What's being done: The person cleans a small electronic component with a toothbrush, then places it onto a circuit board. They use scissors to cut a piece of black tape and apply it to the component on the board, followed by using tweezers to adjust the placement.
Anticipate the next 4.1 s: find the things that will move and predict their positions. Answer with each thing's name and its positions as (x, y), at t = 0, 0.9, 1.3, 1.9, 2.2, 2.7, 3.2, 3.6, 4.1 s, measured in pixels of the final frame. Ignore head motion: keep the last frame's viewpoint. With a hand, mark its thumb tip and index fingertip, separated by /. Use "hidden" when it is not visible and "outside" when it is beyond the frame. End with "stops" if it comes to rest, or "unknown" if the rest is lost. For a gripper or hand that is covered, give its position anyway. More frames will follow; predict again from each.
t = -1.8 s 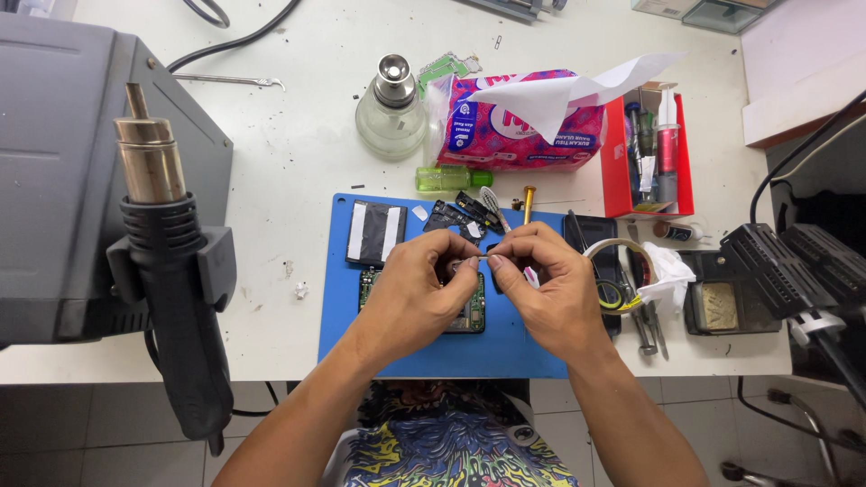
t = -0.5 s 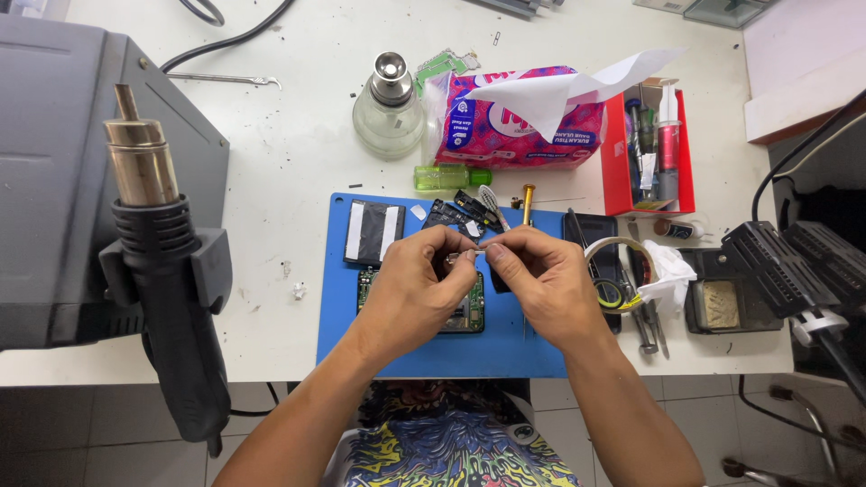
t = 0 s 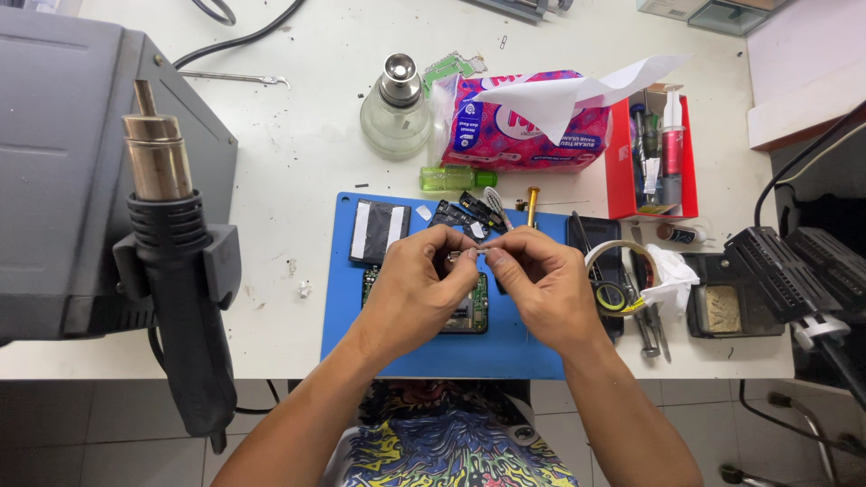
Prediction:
small electronic component: (475, 252) (479, 248) (475, 248) (469, 257) (479, 252) (504, 258) (504, 261) (491, 259) (472, 260)
pink and white toothbrush: (509, 227) (509, 227) (509, 227) (509, 227) (509, 227) (509, 227) (509, 227) (535, 268) (541, 258)
left hand: (472, 253)/(478, 259) (474, 262)/(483, 246) (471, 246)/(478, 243) (474, 257)/(485, 250) (475, 252)/(485, 250) (502, 262)/(504, 263) (501, 267)/(510, 259) (494, 263)/(503, 257) (481, 265)/(488, 258)
right hand: (491, 249)/(482, 253) (502, 245)/(496, 258) (509, 243)/(490, 257) (487, 261)/(481, 271) (504, 277)/(489, 276) (509, 297)/(512, 275) (516, 270)/(515, 275) (550, 283)/(545, 270) (539, 285)/(545, 260)

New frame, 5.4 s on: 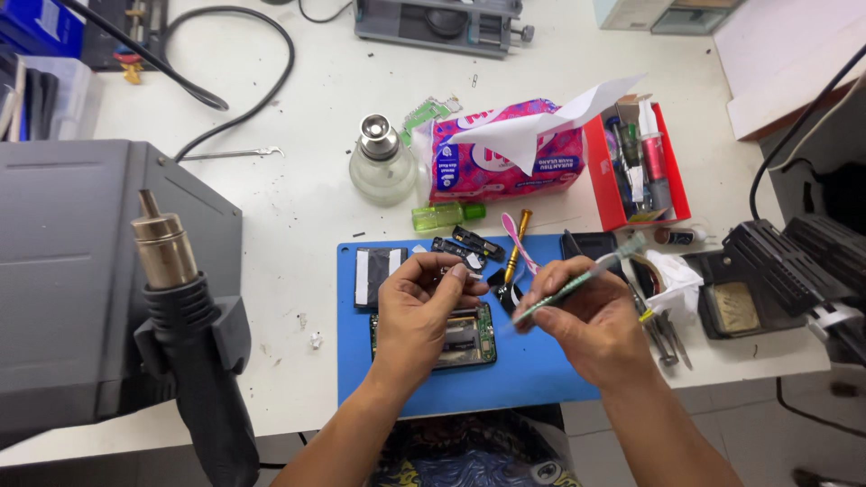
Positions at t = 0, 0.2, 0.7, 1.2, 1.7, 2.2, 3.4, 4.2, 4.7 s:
iridescent metal tweezers: (571, 287) (544, 265) (525, 308) (521, 304) stops
left hand: (462, 269)/(462, 266) (445, 258)/(446, 259) (440, 260)/(440, 273) stops
right hand: (535, 312)/(546, 292) (515, 260)/(516, 257) (475, 291)/(479, 286) (473, 290)/(476, 280) (475, 288)/(478, 279) (477, 288)/(480, 277) (477, 287)/(484, 275) (477, 288)/(482, 277) (473, 288)/(477, 279)

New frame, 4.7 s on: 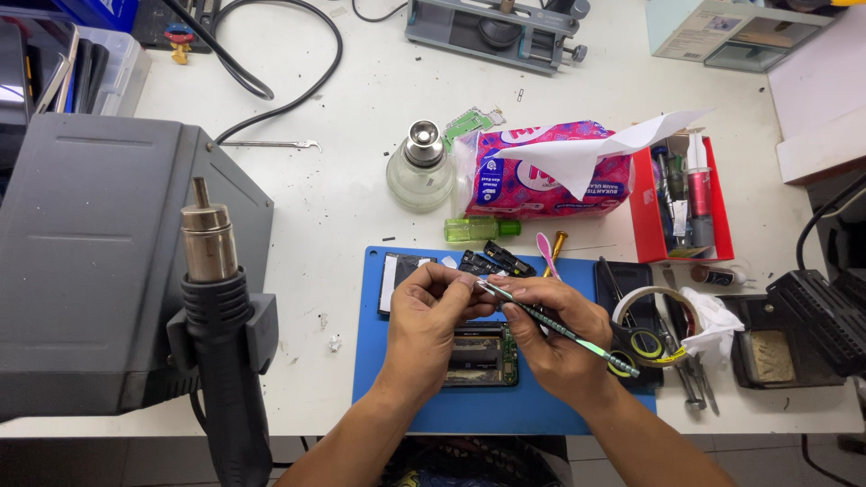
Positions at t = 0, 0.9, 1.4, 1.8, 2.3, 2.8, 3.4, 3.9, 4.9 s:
small electronic component: (478, 280) (481, 279) (484, 281) (484, 282) (477, 287) (483, 319) (504, 330) (500, 332) hidden
iridescent metal tweezers: (559, 329) (555, 337) (555, 348) (557, 351) (589, 355) (583, 373) (559, 336) stops
left hand: (471, 278)/(470, 289) (471, 276)/(472, 288) (475, 279)/(475, 288) (475, 278)/(477, 288) (481, 282)/(481, 291) (484, 320)/(490, 312) (489, 342)/(504, 339) (473, 343)/(478, 302) (395, 387)/(405, 365)
right hand: (507, 309)/(513, 300) (509, 311)/(514, 300) (507, 323)/(513, 309) (513, 322)/(518, 313) (555, 327)/(552, 315) (588, 327)/(562, 313) (514, 340)/(504, 323) (512, 334)/(506, 333) (451, 382)/(444, 381)

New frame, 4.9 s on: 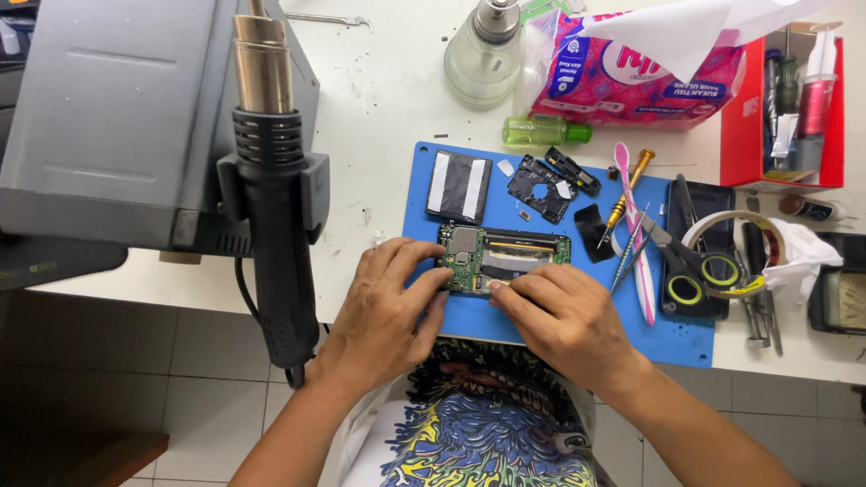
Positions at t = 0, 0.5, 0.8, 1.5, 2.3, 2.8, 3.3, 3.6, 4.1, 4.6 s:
left hand: (438, 294)/(451, 273) (449, 287)/(454, 286) (450, 289)/(453, 289) stops

